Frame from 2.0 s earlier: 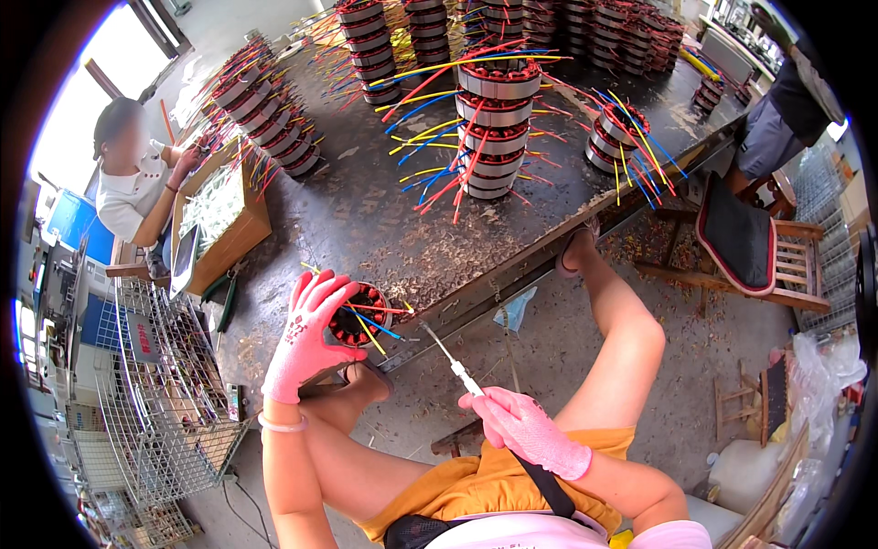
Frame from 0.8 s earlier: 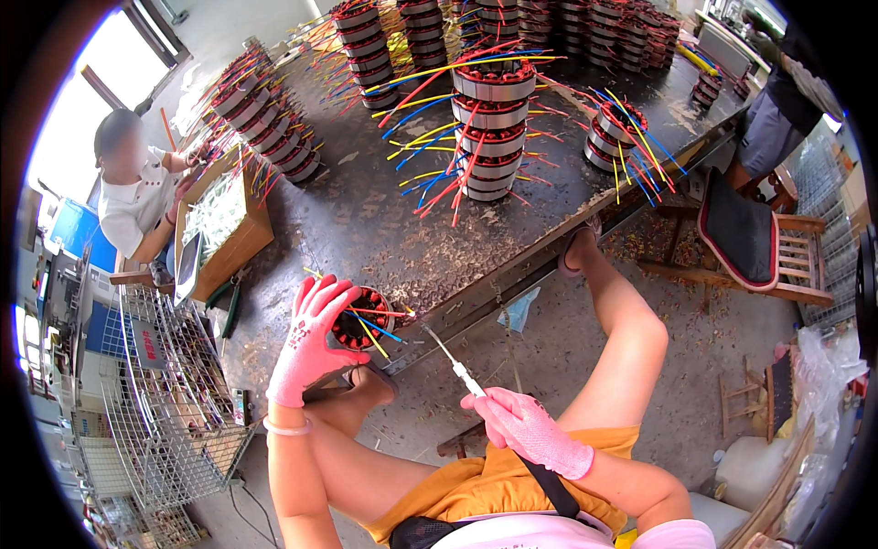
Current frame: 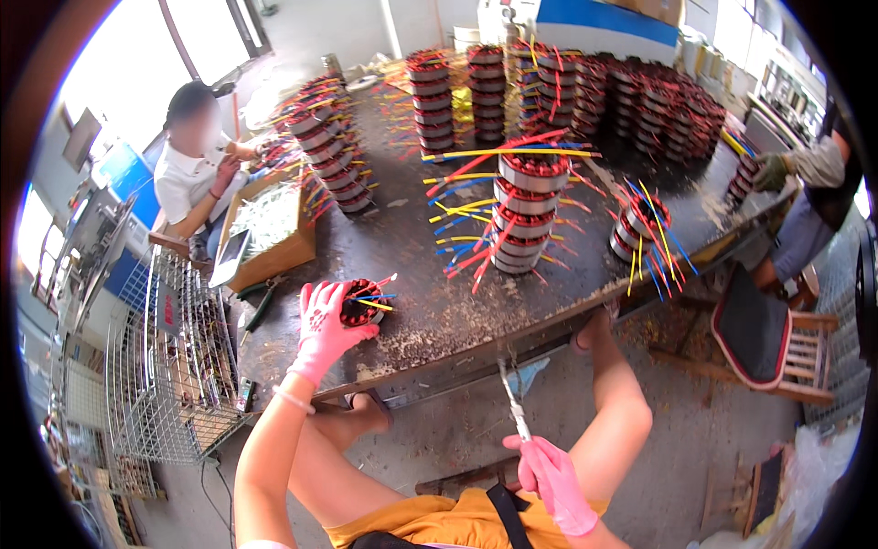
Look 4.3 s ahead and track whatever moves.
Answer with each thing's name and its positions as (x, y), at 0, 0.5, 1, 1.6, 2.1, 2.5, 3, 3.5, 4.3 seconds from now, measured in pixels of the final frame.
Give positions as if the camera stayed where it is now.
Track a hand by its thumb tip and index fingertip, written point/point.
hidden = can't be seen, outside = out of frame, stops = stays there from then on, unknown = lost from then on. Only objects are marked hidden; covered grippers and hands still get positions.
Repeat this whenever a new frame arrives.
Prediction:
gas torch with white neck and black handle: (520, 421) (576, 410) (595, 403) (517, 432) (461, 439) stops
motor stator with red windings and colored wires: (359, 303) (359, 252) stops
motor stator with red windings and colored wires: (534, 167) (534, 167) (533, 171) (370, 314) (363, 347) (362, 347) hidden hidden (360, 348)
left hand: (372, 334)/(347, 284) (378, 268)/(346, 236) (527, 194)/(508, 121) (387, 350)/(367, 272) (374, 377)/(358, 315) (371, 376)/(357, 314) unknown
right hand: (527, 443)/(508, 445) (582, 428)/(557, 426) (597, 423)/(574, 414) (524, 456)/(506, 452) (466, 460)/(456, 459) (461, 460)/(451, 459) stops

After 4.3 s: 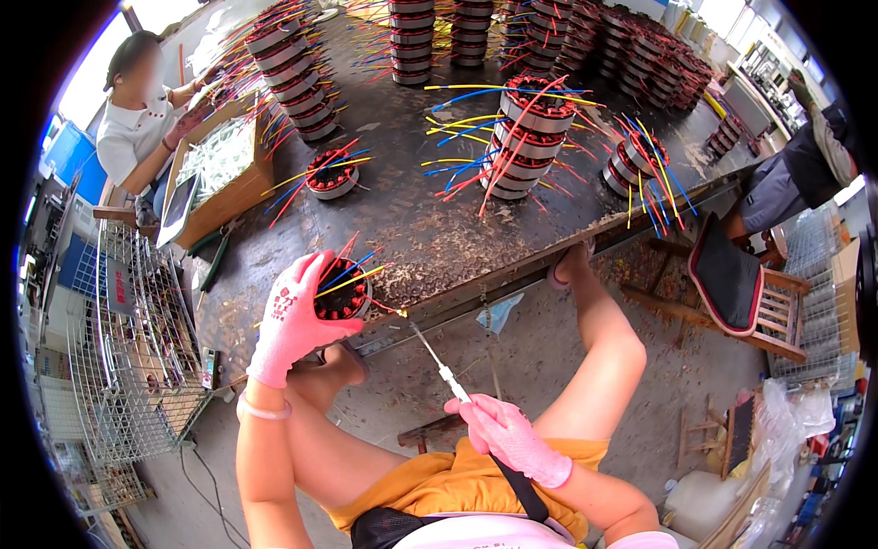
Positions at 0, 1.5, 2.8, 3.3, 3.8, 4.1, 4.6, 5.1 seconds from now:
motor stator with red windings and colored wires: (339, 291) (339, 292) (339, 291) (338, 292) (338, 291) (339, 292) (319, 278) (316, 277)
left hand: (350, 326)/(329, 253) (356, 325)/(329, 254) (355, 324)/(327, 254) (355, 326)/(327, 254) (355, 325)/(327, 253) (352, 324)/(326, 252) (341, 306)/(304, 236) (340, 297)/(290, 238)

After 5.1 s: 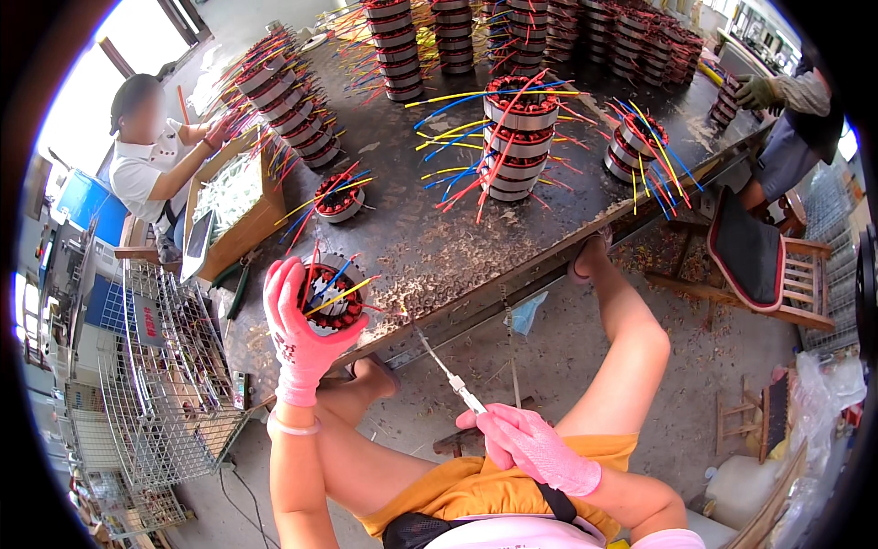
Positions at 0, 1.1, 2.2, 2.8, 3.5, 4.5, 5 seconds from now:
motor stator with red windings and colored wires: (331, 298) (330, 300) (358, 318) stops
left hand: (356, 314)/(300, 264) (351, 314)/(298, 264) (366, 351)/(354, 280) (364, 351)/(358, 286) stops
right hand: (483, 418)/(461, 426) (479, 416)/(459, 426) (490, 412)/(475, 414) (481, 410)/(465, 415) stops

